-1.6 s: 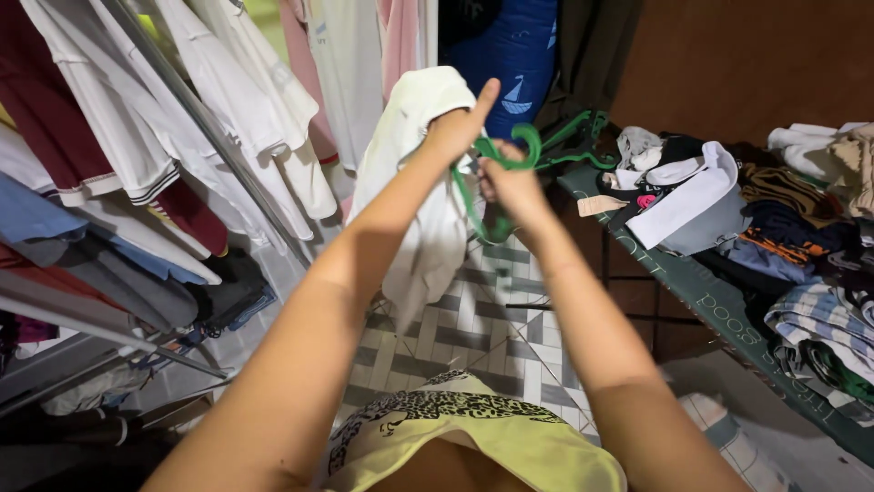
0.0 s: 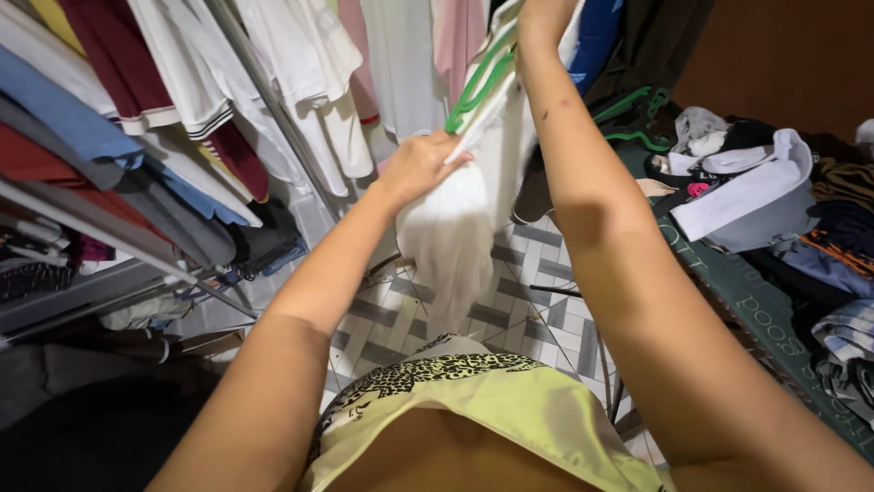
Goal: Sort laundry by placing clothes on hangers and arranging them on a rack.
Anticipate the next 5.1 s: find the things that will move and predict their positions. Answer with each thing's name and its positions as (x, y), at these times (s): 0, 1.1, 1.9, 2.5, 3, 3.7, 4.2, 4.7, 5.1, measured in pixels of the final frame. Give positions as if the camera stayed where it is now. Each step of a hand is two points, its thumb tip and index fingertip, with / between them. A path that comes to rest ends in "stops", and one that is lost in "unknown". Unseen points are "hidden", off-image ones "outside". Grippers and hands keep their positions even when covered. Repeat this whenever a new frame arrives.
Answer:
white collared jacket: (464, 191) (489, 165) (475, 160) (459, 174) (468, 137) (484, 56) outside (438, 21) outside
green plastic hanger: (489, 75) (520, 57) (513, 29) (480, 46) outside outside hidden hidden hidden
left hand: (470, 158)/(464, 149) outside (479, 46)/(464, 31) (460, 64)/(442, 45) (445, 12)/outside outside outside outside (455, 25)/(436, 5)

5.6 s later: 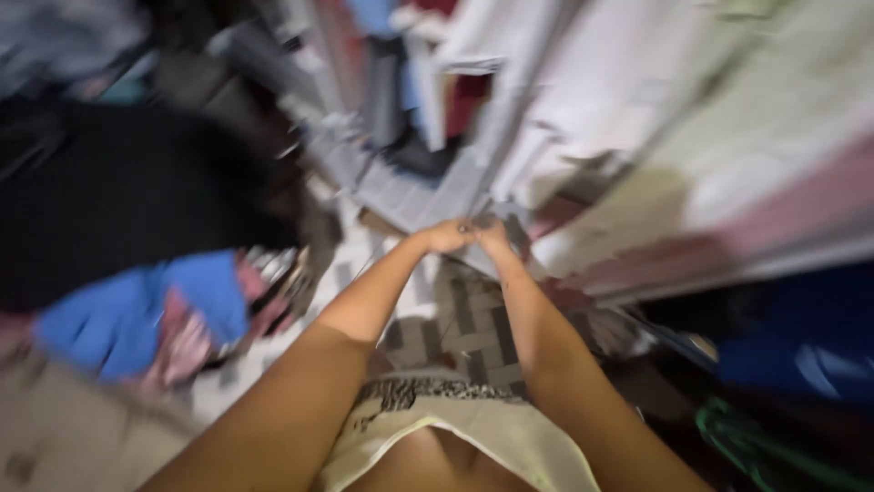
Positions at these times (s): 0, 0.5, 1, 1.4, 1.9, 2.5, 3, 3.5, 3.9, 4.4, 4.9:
black hoodie with white print: (137, 191) (137, 191) (137, 191) (30, 312) (31, 315) (62, 289) (70, 277) (49, 296) (100, 270) (133, 225) (191, 224)
black plastic hanger: hidden hidden hidden hidden hidden hidden outside outside outside (35, 138) (172, 150)
left hand: (481, 235)/(476, 225) (149, 224)/(115, 217) outside outside outside outside outside outside (27, 250)/outside (32, 143)/outside (107, 111)/(104, 101)
right hand: (474, 222)/(491, 219) (180, 228)/(173, 221) (15, 316)/(8, 309) (21, 302)/(14, 286) (3, 251)/outside outside outside outside outside (93, 170)/(99, 170) (204, 170)/(212, 161)

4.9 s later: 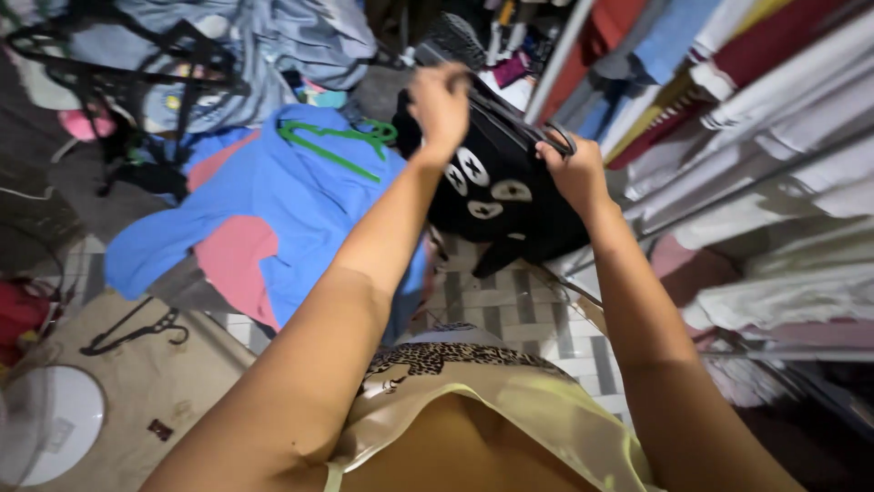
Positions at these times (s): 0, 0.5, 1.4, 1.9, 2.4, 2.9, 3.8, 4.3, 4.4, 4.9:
black hoodie with white print: (498, 191) (524, 229) (390, 239) (420, 242) (565, 174) (616, 175) (471, 210) (396, 212) (394, 212) (402, 247)
black plastic hanger: (512, 123) (528, 155) (274, 103) (268, 209) stops
left hand: (466, 81)/(465, 72) (434, 114)/(441, 112) (279, 191)/(294, 178) (358, 157)/(374, 152) (531, 225)/(529, 193) (589, 166)/(579, 140) (369, 90)/(389, 86) (410, 249)/(360, 198) (383, 248)/(359, 206) (376, 183)/(370, 171)
right hand: (539, 145)/(543, 137) (581, 160)/(579, 163) (328, 84)/(333, 82) (392, 192)/(368, 164) (611, 124)/(615, 92) (678, 92)/(686, 70) (444, 182)/(453, 92) (433, 154)/(420, 154) (434, 153)/(418, 157) (382, 212)/(396, 152)

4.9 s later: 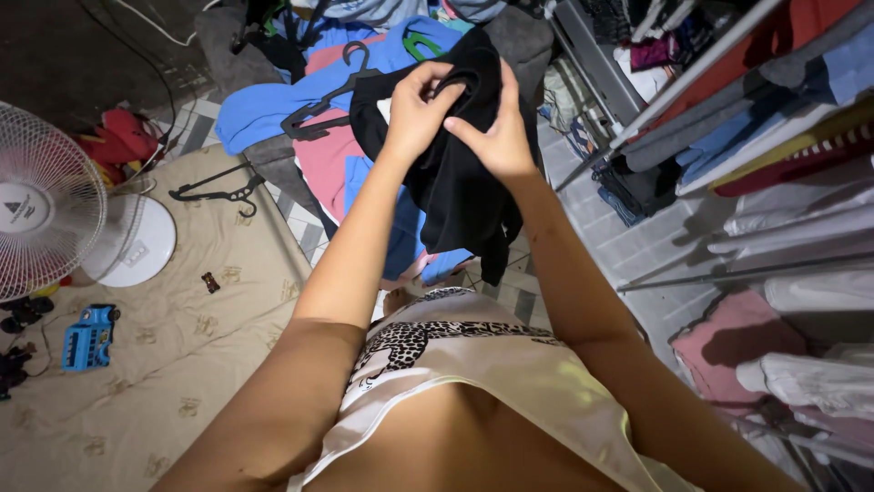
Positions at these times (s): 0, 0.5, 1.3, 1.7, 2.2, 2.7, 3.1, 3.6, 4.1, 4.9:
black hoodie with white print: (457, 164) (464, 151) (455, 155) (389, 140) (405, 138) (454, 154) (461, 156) (510, 145) (519, 132) (509, 145)
left hand: (457, 87)/(455, 73) (449, 91)/(422, 88) (429, 75)/(451, 80) (264, 26)/(295, 22) (385, 117)/(330, 93) (368, 129)/(364, 114) (418, 65)/(424, 56) (431, 90)/(418, 43) (436, 116)/(408, 40) (461, 48)/(442, 41)
right hand: (452, 118)/(489, 60) (518, 101)/(513, 101) (498, 112)/(548, 57) (496, 108)/(488, 103) (419, 46)/(377, 54) (580, 40)/(567, 29) (523, 83)/(530, 73) (587, 67)/(585, 51) (647, 52)/(664, 45) (593, 51)/(584, 24)

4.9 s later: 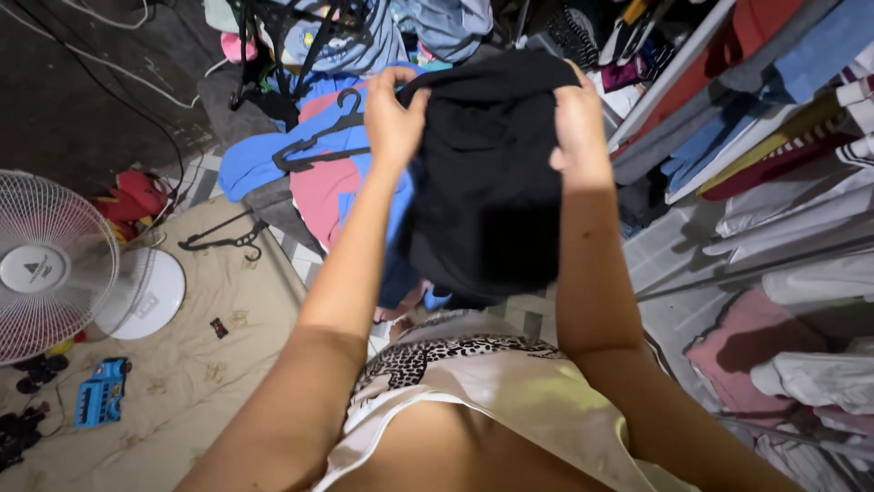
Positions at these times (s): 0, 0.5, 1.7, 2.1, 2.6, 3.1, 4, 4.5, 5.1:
black hoodie with white print: (485, 178) (524, 173) (465, 204) (475, 210) (464, 211) (465, 216) (456, 211) (460, 214) (460, 230)
left hand: (432, 95)/(414, 89) (449, 160)/(437, 124) (433, 102)/(447, 106) (448, 105)/(445, 121) (388, 86)/(408, 91) (434, 95)/(439, 118) (384, 81)/(407, 80) (415, 87)/(431, 98) (418, 75)/(435, 93)
right hand: (553, 89)/(542, 66) (629, 90)/(637, 52) (469, 176)/(468, 170) (504, 102)/(504, 96) (456, 149)/(455, 151) (443, 173)/(445, 166) (432, 132)/(434, 133) (446, 160)/(449, 158) (430, 126)/(417, 103)

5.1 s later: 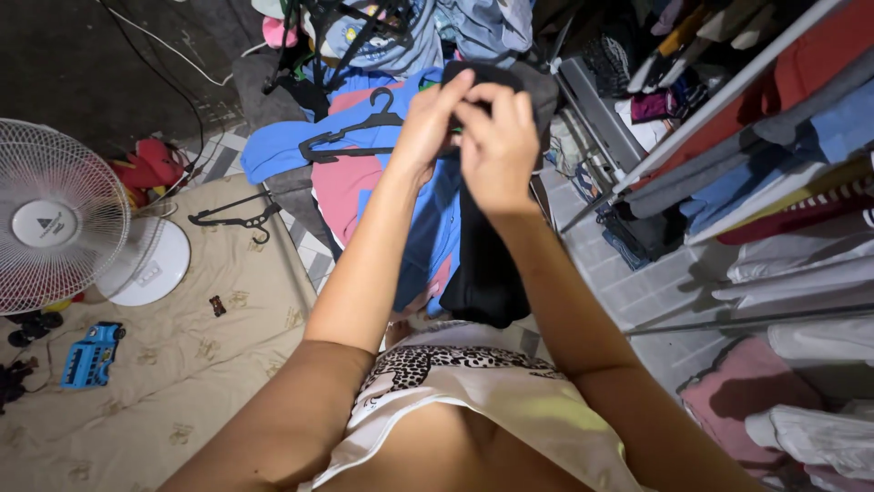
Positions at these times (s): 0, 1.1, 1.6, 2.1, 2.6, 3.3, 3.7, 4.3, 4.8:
black hoodie with white print: (485, 232) (487, 210) (502, 231) (483, 206) (484, 213) (495, 217) (492, 226) (500, 227) (491, 225)
left hand: (462, 73)/(476, 92) (438, 79)/(474, 91) (483, 95)/(495, 125) (426, 65)/(431, 83) (458, 89)/(470, 100) (459, 104)/(477, 103) (469, 112)/(483, 112) (458, 119)/(479, 122) (453, 109)/(467, 110)
right hand: (469, 125)/(460, 101) (491, 121)/(497, 123) (495, 118)/(506, 114) (505, 132)/(512, 124) (509, 142)/(514, 139) (539, 114)/(539, 108) (484, 178)/(495, 156) (495, 154)/(501, 149) (497, 168)/(508, 154)

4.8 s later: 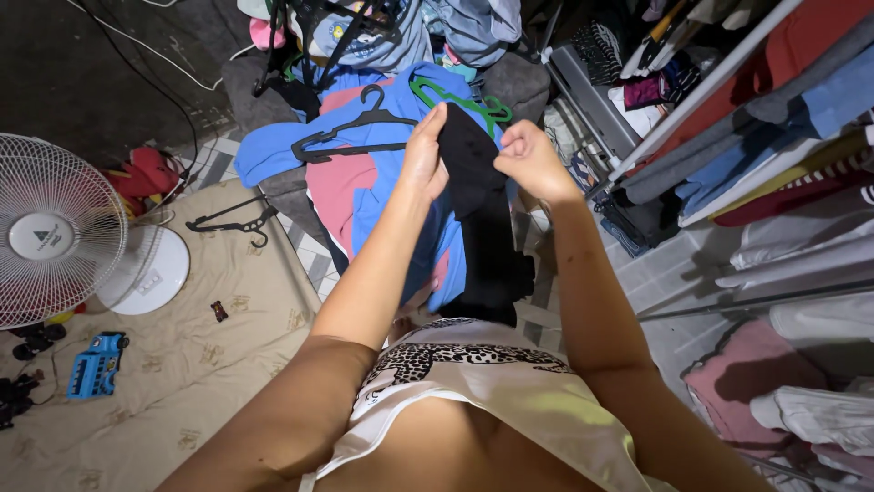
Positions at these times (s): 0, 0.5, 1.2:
left hand: (443, 103)/(457, 104) (464, 110)/(470, 117) (435, 84)/(457, 90)
right hand: (490, 161)/(500, 146) (498, 143)/(497, 133) (502, 136)/(507, 118)

